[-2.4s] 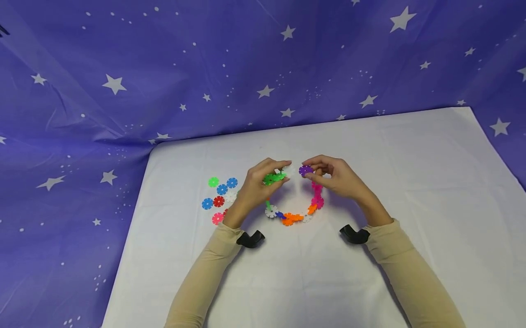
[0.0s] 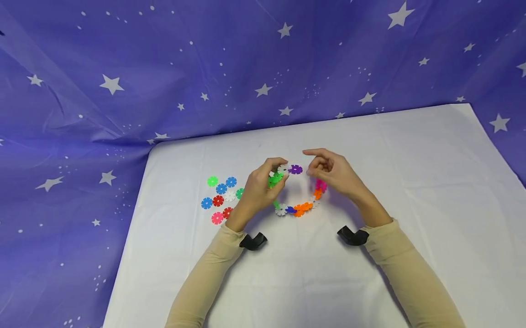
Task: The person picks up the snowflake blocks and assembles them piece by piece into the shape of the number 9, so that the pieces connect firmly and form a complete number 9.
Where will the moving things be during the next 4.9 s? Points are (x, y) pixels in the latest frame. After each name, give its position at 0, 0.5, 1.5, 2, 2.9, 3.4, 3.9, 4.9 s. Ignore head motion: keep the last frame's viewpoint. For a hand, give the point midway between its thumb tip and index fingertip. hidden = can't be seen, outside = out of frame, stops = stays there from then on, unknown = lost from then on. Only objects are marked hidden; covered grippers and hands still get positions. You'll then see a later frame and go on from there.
multicolored snowflake block assembly: (294, 191) (290, 187) (290, 188) (289, 188) (295, 190) (296, 197) (295, 200) (294, 202)
white snowflake block: (284, 169) (280, 168) (277, 172) (276, 171) (291, 166) (304, 177) (312, 185) (317, 208)
purple snowflake block: (296, 169) (290, 169) (289, 173) (287, 172) (299, 169) (310, 182) (314, 193) (311, 214)
left hand: (286, 169) (283, 168) (288, 175) (287, 175) (281, 179) (282, 186) (279, 189) (277, 185)
right hand: (305, 163) (307, 171) (303, 174) (302, 175) (307, 169) (316, 173) (314, 177) (308, 184)

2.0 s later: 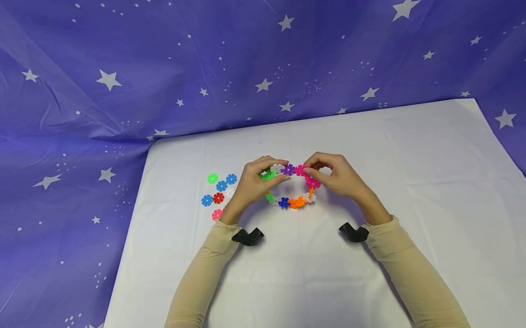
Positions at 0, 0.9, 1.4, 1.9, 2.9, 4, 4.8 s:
multicolored snowflake block assembly: (290, 186) (296, 187) (297, 194) (296, 197) (295, 199) (292, 202) (297, 205)
white snowflake block: (277, 169) (292, 163) (305, 174) (313, 182) (318, 206) (314, 214) (319, 216)
purple snowflake block: (288, 169) (301, 166) (312, 179) (315, 191) (313, 212) (307, 220) (313, 222)
left hand: (288, 172) (282, 176) (283, 184) (280, 186) (277, 182) (217, 189) (214, 202)
right hand: (304, 173) (309, 166) (318, 170) (316, 174) (310, 181) (305, 187) (309, 188)

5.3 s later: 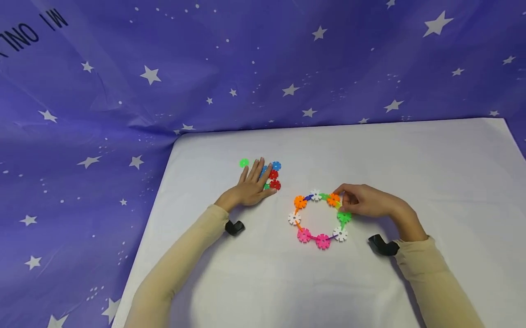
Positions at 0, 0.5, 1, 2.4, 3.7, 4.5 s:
multicolored snowflake block assembly: (319, 218) (320, 219) (321, 219) (313, 229) (295, 215) (294, 215)
white snowflake block: (340, 234) (342, 235) (343, 235) (337, 241) (294, 239) (290, 239)
purple snowflake block: (332, 238) (333, 238) (334, 239) (330, 247) (286, 234) (282, 232)
light green snowflake block: (244, 163) (263, 169) (274, 172) (307, 165) stops
blue snowflake block: (276, 166) (316, 150) stops
blue snowflake block: (266, 169) (280, 165) (280, 165) (307, 146) stops
blue snowflake block: (273, 185) (320, 176) stops
red snowflake block: (274, 175) (314, 159) stops
red snowflake block: (275, 185) (295, 183) (295, 183) (295, 183) (328, 195) (322, 191)
pink snowflake block: (244, 203) (244, 203) (253, 196) (307, 174) stops
teal green snowflake block: (267, 187) (311, 183) stops
right hand: (337, 204) (338, 206) (340, 206) (328, 210) (328, 197) (322, 197)

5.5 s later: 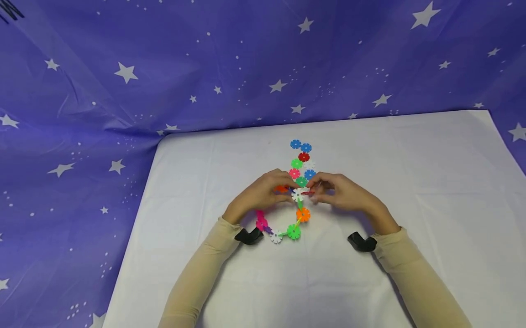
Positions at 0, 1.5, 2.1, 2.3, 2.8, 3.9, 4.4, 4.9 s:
multicolored snowflake block assembly: (282, 213) (277, 215) (278, 215) (279, 215) (278, 214) (278, 212) (257, 201) (257, 202)
red snowflake block: (308, 193) (304, 198) (305, 197) (304, 197) (305, 195) (306, 194) (286, 192) (286, 189)
teal green snowflake block: (301, 181) (318, 190) (317, 195) (316, 195) (315, 194) (314, 193) (295, 192) (296, 191)
left hand: (295, 197) (299, 200) (302, 199) (303, 199) (302, 197) (295, 210) (279, 199) (296, 196)
right hand: (310, 195) (317, 189) (316, 192) (315, 193) (315, 192) (314, 192) (311, 179) (312, 184)

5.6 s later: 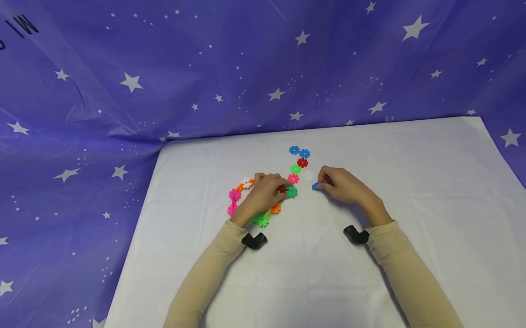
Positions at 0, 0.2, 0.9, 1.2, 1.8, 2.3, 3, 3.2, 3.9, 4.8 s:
blue snowflake block: (316, 186) (311, 183) (301, 186) stops
right hand: (317, 186) (313, 184) (303, 187) stops

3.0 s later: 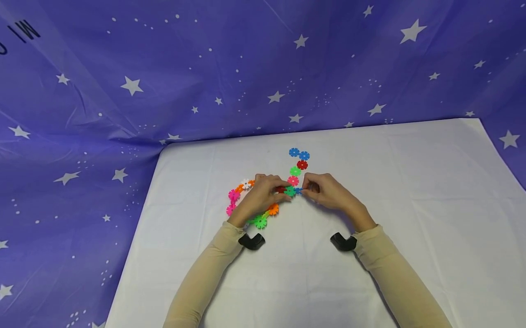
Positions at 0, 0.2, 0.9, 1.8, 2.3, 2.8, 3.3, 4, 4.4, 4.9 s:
blue snowflake block: (298, 190) (299, 190) (299, 190) (299, 190) (298, 188) (297, 188) (296, 189) (293, 183) (288, 186) (290, 187)
teal green snowflake block: (290, 191) (290, 191) (290, 191) (290, 191) (289, 189) (288, 189) (288, 190) (284, 186) stops
right hand: (302, 193) (303, 193) (302, 192) (302, 192) (302, 190) (302, 189) (301, 191) (309, 179) (308, 183) (304, 184)

